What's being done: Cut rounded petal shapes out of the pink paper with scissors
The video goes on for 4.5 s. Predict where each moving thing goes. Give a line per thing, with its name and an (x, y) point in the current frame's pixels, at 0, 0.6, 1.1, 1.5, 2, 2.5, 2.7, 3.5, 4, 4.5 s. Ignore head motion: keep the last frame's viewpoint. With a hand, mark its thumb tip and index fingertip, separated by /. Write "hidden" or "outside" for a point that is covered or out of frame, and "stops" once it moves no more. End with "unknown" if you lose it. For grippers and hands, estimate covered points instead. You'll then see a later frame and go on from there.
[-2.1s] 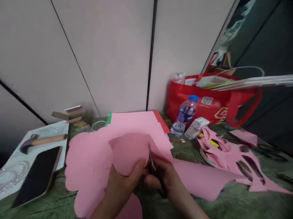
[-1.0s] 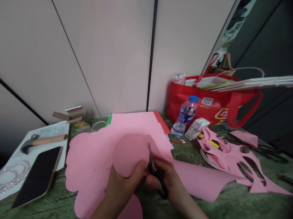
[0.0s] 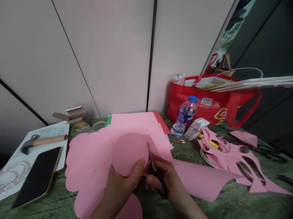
left hand: (142, 160)/(138, 177) (141, 159)/(136, 181) (138, 156)/(134, 176) (142, 160)/(139, 160) (144, 162)/(143, 167) (143, 162)/(140, 163) (143, 163)/(140, 161) (144, 162)/(142, 164) (142, 160)/(141, 161) (140, 161)/(139, 172)
right hand: (142, 180)/(146, 176) (142, 177)/(146, 176) (142, 182)/(144, 178) (142, 186)/(149, 177) (144, 184)/(151, 179) (142, 184)/(150, 178) (143, 180)/(146, 176) (144, 178)/(147, 180) (143, 178)/(146, 177) (143, 176)/(148, 179)

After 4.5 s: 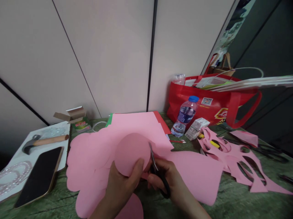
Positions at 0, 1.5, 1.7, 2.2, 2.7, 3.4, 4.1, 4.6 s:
left hand: (141, 160)/(140, 172) (139, 156)/(134, 179) (141, 159)/(135, 165) (143, 160)/(140, 179) (142, 160)/(140, 161) (141, 156)/(136, 185) (138, 155)/(134, 183) (139, 157)/(135, 181)
right hand: (144, 175)/(149, 178) (143, 178)/(145, 177) (144, 180)/(145, 174) (142, 185)/(147, 175) (146, 179)/(148, 175) (144, 176)/(149, 179) stops

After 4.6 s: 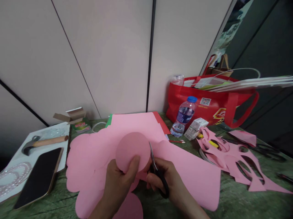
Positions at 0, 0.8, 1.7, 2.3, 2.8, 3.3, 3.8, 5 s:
round pink paper petal: (133, 153) (124, 143) (136, 149) stops
pink paper sheet with cut-out holes: (182, 172) (147, 193) stops
left hand: (138, 157)/(134, 181) (130, 148)/(132, 170) (143, 155)/(144, 181) (144, 157)/(143, 182) (143, 156)/(143, 182) (143, 156)/(144, 182) (143, 157)/(143, 182) (131, 149)/(136, 178)
right hand: (142, 175)/(146, 175) (143, 169)/(147, 172) (144, 177)/(145, 175) (146, 176)/(145, 172) (144, 178)/(145, 172) (143, 177)/(145, 172) (143, 176)/(144, 174) (146, 174)/(147, 172)

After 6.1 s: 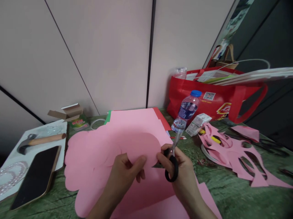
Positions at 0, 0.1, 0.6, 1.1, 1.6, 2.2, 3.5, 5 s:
black-handled scissors: (173, 153) (169, 156) (155, 169) (155, 169) (154, 169) (154, 169) (154, 169) (153, 171)
round pink paper petal: (143, 150) (140, 156) (132, 151) (134, 153) (133, 153) (133, 154) (132, 154) (128, 153)
left hand: (147, 156)/(147, 174) (146, 154)/(147, 172) (138, 148)/(140, 171) (140, 152)/(140, 173) (139, 152)/(141, 175) (139, 152)/(140, 178) (138, 152)/(139, 178) (133, 148)/(135, 170)
right hand: (156, 155)/(161, 152) (154, 158)/(159, 155) (146, 178)/(144, 171) (145, 178)/(144, 173) (144, 176)/(146, 175) (145, 177)/(144, 173) (142, 178)/(145, 173) (142, 179)/(146, 177)

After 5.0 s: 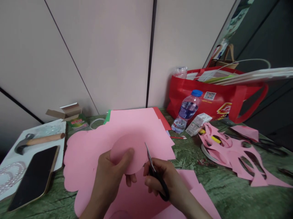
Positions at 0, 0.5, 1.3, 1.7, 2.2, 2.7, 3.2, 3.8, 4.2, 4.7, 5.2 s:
black-handled scissors: (153, 171) (164, 160) (154, 170) (154, 171) (154, 171) (171, 153) (198, 165) (168, 158) (163, 160) (157, 163) (172, 155)
round pink paper petal: (129, 154) (138, 162) (131, 159) (131, 160) (130, 160) (110, 150) (110, 149) hidden hidden hidden hidden
pink paper sheet with cut-out holes: (148, 196) (148, 196) (148, 196) (148, 196) (148, 196) (148, 196) (151, 179) (134, 133) (127, 149) (132, 142) (132, 147)
left hand: (133, 148)/(136, 171) (145, 157)/(142, 168) (137, 152)/(132, 168) (137, 154)/(131, 168) (134, 152)/(126, 169) (117, 151)/(111, 142) (139, 169)/(134, 179) (115, 138)/(117, 131) (108, 134)/(112, 133) (106, 135)/(117, 133) (135, 150)/(134, 136)
right hand: (143, 179)/(146, 177) (148, 162)/(154, 158) (142, 181)/(149, 176) (142, 185)/(149, 178) (143, 178)/(146, 174) (158, 153)/(160, 154) (174, 159)/(178, 156) (154, 156)/(157, 151) unknown

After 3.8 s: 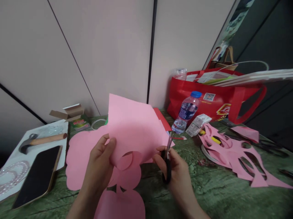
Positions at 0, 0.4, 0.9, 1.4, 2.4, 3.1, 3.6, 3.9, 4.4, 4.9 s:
black-handled scissors: (168, 158) (163, 160) (157, 162) (172, 155) (154, 171) (158, 168) (158, 168) (157, 168) (157, 169) (158, 170)
pink paper sheet with cut-out holes: (135, 133) (128, 148) (133, 141) (133, 147) (127, 146) (128, 145) (127, 147) stops
left hand: (116, 137)/(119, 131) (110, 134)/(113, 133) (108, 134)/(118, 133) (136, 149)/(135, 136) (134, 147)/(130, 141) (139, 154)/(138, 157) (139, 155)/(137, 164) (140, 155)/(137, 168) (138, 154)/(136, 162) (144, 158)/(144, 160)

